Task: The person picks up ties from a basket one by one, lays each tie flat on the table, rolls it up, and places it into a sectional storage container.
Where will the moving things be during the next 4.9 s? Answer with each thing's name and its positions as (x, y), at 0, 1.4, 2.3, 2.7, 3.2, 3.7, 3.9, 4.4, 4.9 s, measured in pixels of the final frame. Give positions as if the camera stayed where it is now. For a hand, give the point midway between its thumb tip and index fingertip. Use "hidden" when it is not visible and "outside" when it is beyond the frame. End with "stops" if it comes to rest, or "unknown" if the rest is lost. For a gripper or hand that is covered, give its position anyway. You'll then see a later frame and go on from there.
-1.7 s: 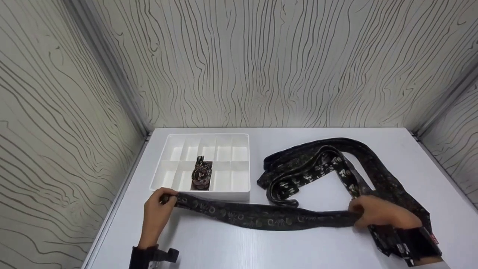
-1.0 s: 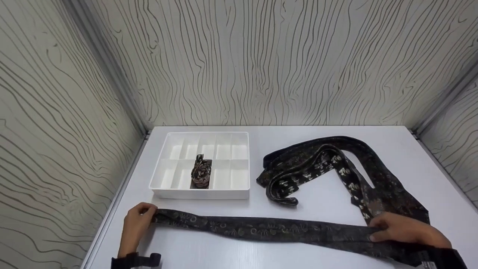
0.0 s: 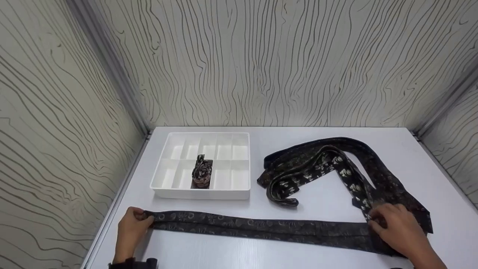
dark gray tie with ring pattern: (275, 229) (277, 229) (277, 230) (250, 228) (295, 231) stops
left hand: (154, 220) (178, 221) (182, 223) (173, 224) (171, 225) (174, 222) (182, 222) (185, 220) (190, 223)
right hand: (372, 227) (314, 243) (293, 238) (264, 241) (237, 240) (206, 237) stops

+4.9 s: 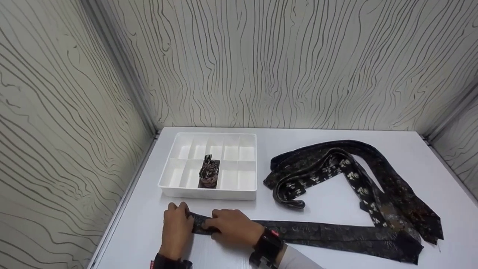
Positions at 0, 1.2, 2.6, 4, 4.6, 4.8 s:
left hand: (196, 222) (203, 221) (213, 228) (216, 236) (219, 238) (220, 239)

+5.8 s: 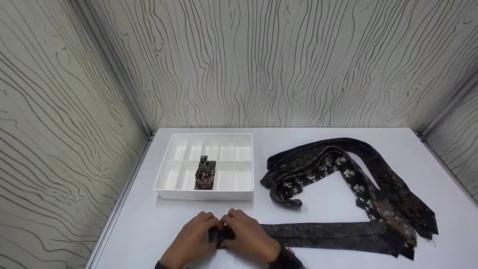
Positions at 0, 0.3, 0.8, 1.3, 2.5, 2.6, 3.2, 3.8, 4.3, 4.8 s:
left hand: (228, 242) (231, 241) (231, 242) (227, 244) (235, 246) (237, 246) (242, 245) (244, 248) (250, 249) (254, 248)
right hand: (227, 241) (229, 242) (231, 242) (236, 246) (235, 246) (238, 246) (242, 245) (247, 248) (252, 247) (255, 247)

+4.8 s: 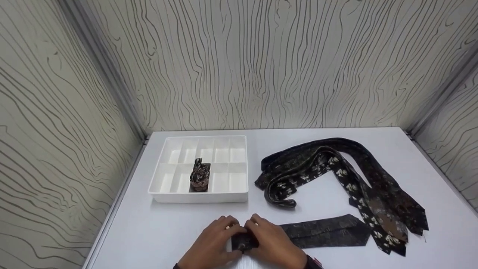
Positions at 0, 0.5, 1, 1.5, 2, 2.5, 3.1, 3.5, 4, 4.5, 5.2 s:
dark gray tie with ring pattern: (299, 233) (301, 234) (301, 233) (299, 234) (252, 242) (253, 243) (256, 244) stops
left hand: (249, 249) (250, 249) (251, 249) (252, 250) (256, 250) (257, 251) (262, 253) (261, 253) (263, 253) stops
right hand: (250, 248) (252, 249) (252, 250) (254, 250) (255, 250) (260, 252) (262, 253) stops

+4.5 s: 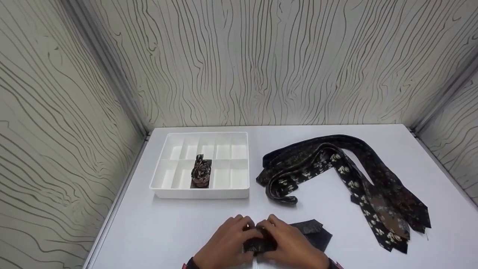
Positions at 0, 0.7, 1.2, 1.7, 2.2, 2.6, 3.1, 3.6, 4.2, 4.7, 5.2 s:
dark gray tie with ring pattern: (260, 242) (261, 240) (261, 241) (262, 242) (265, 244) (266, 244) (267, 245) (270, 246) (271, 246) (268, 244) (265, 237)
left hand: (265, 250) (265, 247) (264, 246) (266, 248) (271, 250) (274, 251) (274, 252) (277, 252) (276, 250) (269, 237) (272, 233)
right hand: (263, 249) (265, 248) (265, 248) (270, 249) (271, 250) (271, 251) (273, 252) (277, 252) (278, 254) (280, 253) (272, 243)

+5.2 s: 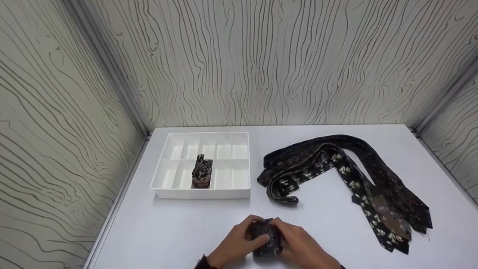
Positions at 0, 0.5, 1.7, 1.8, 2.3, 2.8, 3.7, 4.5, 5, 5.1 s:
dark gray tie with ring pattern: (266, 238) (259, 226) (218, 165) (219, 166) (222, 166) (222, 167) (223, 168) (220, 171) stops
left hand: (273, 233) (269, 228) (224, 173) (225, 174) (227, 174) (225, 175) (229, 176) (246, 196) (263, 214) (261, 213)
right hand: (273, 243) (272, 230) (253, 184) (253, 185) (252, 185) (252, 185) (252, 185) (281, 205) (276, 206) (279, 201)

